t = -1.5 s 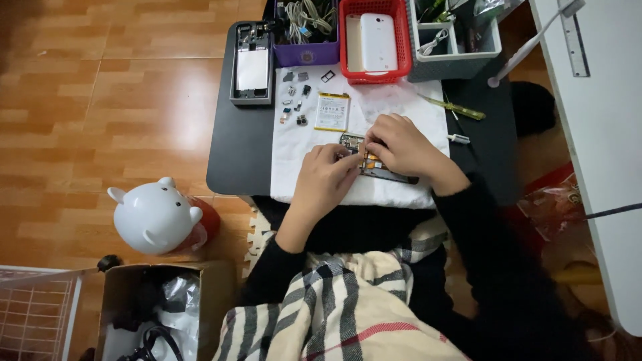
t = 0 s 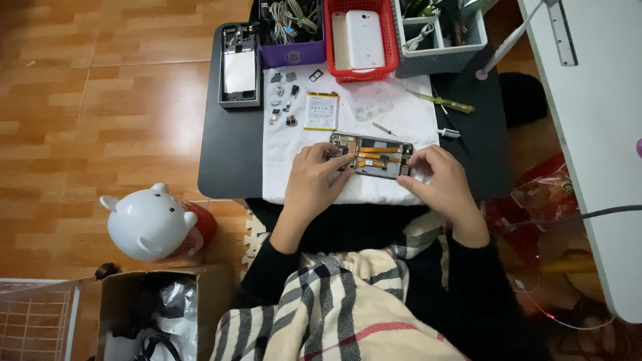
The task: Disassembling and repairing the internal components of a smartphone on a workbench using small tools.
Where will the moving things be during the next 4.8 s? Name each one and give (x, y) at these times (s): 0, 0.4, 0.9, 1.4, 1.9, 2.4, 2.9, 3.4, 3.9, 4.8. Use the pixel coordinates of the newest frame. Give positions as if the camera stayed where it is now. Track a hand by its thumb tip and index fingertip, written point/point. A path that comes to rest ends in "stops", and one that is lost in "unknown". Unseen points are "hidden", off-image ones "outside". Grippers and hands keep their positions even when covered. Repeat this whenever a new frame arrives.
black loudspeaker module: (406, 162) (402, 162) (278, 153) (272, 145) (274, 147) stops
left hand: (350, 170)/(351, 157) (349, 174)/(351, 161) (276, 161)/(280, 165) (265, 150)/(264, 158) (267, 152)/(265, 161) (269, 148)/(267, 160) (273, 145)/(266, 164) (274, 145)/(270, 166) (268, 143)/(266, 167) (358, 170)/(351, 151)
right hand: (400, 180)/(411, 166) (386, 176)/(394, 167) (345, 174)/(339, 170) (353, 169)/(346, 166) (352, 172)/(345, 170) (349, 174)/(341, 173) (344, 177)/(337, 177) (342, 178)/(336, 178) (358, 173)/(352, 170) (362, 141)/(362, 141)

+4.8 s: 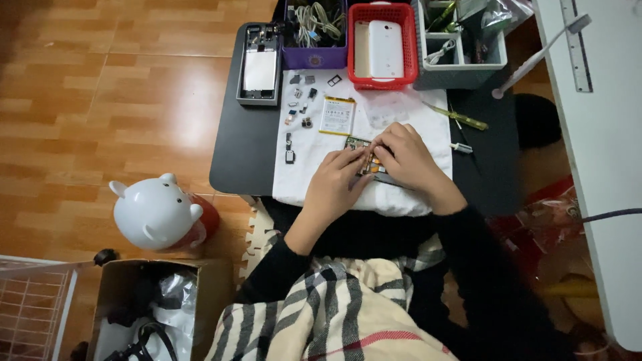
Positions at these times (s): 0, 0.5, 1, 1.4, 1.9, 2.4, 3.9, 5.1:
right hand: (376, 149)/(375, 149) (376, 148)/(374, 150) (373, 145)/(376, 152) (375, 147)/(377, 152) (375, 145)/(377, 150) (373, 146)/(378, 152) (424, 164)/(424, 159) (417, 166)/(420, 165)

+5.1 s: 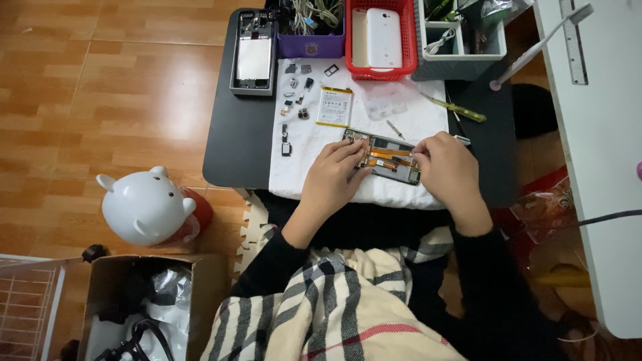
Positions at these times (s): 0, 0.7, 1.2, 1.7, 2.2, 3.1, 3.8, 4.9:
opened smartphone chassis: (381, 156) (380, 156) (381, 157) (382, 157) (382, 155) (392, 159) (379, 154) (365, 147)
straight orange flex cable: (390, 151) (390, 152) (391, 151) (391, 152) (391, 152) (395, 154) (306, 144) (302, 152)
left hand: (369, 169)/(363, 151) (369, 169)/(362, 151) (370, 169)/(363, 152) (370, 168)/(364, 150) (371, 167)/(368, 142) (382, 158)/(378, 150) (305, 151)/(303, 152) (368, 167)/(368, 159)
right hand: (416, 157)/(419, 156) (417, 157)/(420, 157) (416, 157)/(421, 157) (419, 160)/(419, 159) (415, 154)/(418, 155) (408, 154)/(414, 158) (408, 150)/(409, 140) (374, 150)/(380, 156)

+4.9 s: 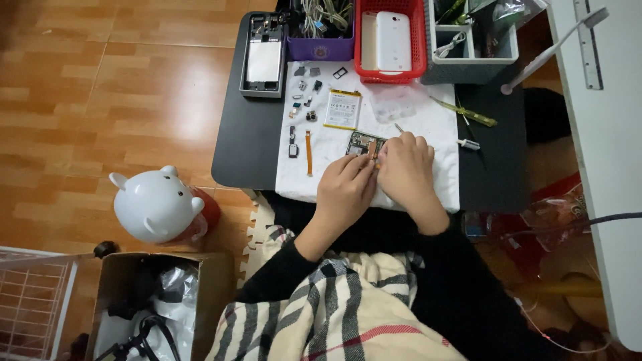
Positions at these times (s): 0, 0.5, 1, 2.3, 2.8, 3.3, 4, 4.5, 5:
opened smartphone chassis: (373, 150) (389, 159) stops
small metal screwdriver bit: (399, 128) (399, 128) (399, 128) (399, 128) (399, 128) (405, 130) (448, 148) (440, 157) (438, 158)
left hand: (375, 170)/(376, 162) (381, 173)/(377, 160) (419, 164)/(410, 167) (425, 160)/(397, 180) (418, 156)/(401, 171) (414, 157)/(402, 163) stops
right hand: (382, 153)/(388, 159) (406, 153)/(406, 151) (438, 143)/(435, 139) (470, 154)/(472, 147) (444, 140)/(441, 131) (412, 132)/(419, 135) (447, 154)/(456, 128) (435, 161)/(441, 152) (436, 160)/(439, 154)

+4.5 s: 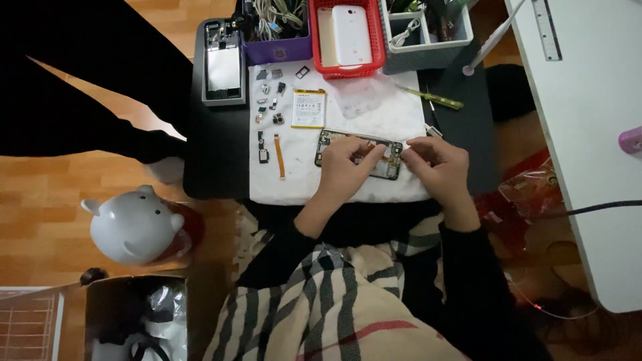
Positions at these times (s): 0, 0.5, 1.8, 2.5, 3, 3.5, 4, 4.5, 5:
small metal screwdriver bit: (406, 146) (404, 148) (396, 158) (399, 154) stops
right hand: (403, 150)/(407, 141) (404, 150)/(406, 143) (394, 158)/(397, 154) (404, 153)/(397, 148) (404, 153)/(397, 146) stops

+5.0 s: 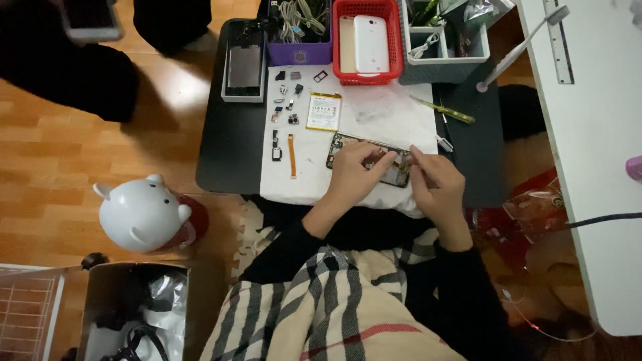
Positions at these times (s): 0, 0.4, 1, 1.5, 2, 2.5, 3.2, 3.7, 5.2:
bent orange flex cable: (382, 157) (383, 156) (383, 156) (383, 157) (384, 157) (384, 157) (313, 146) (313, 161) (314, 179)
small metal screwdriver bit: (411, 157) (411, 157) (411, 157) (411, 158) (421, 156) (424, 155) (426, 160) (426, 157) (399, 84)
left hand: (395, 153)/(383, 165) (395, 154)/(383, 165) (398, 154)/(385, 162) (396, 154)/(385, 162) (398, 154)/(387, 161) (394, 153)/(385, 161) (322, 140)/(317, 144) (308, 143)/(303, 145) (371, 115)/(368, 114)
right hand: (412, 164)/(410, 148) (417, 161)/(411, 146) (417, 164)/(411, 147) (415, 162)/(411, 148) (426, 161)/(422, 147) (428, 158)/(426, 145) (432, 158)/(431, 146) (432, 156)/(430, 144) (400, 77)/(397, 68)

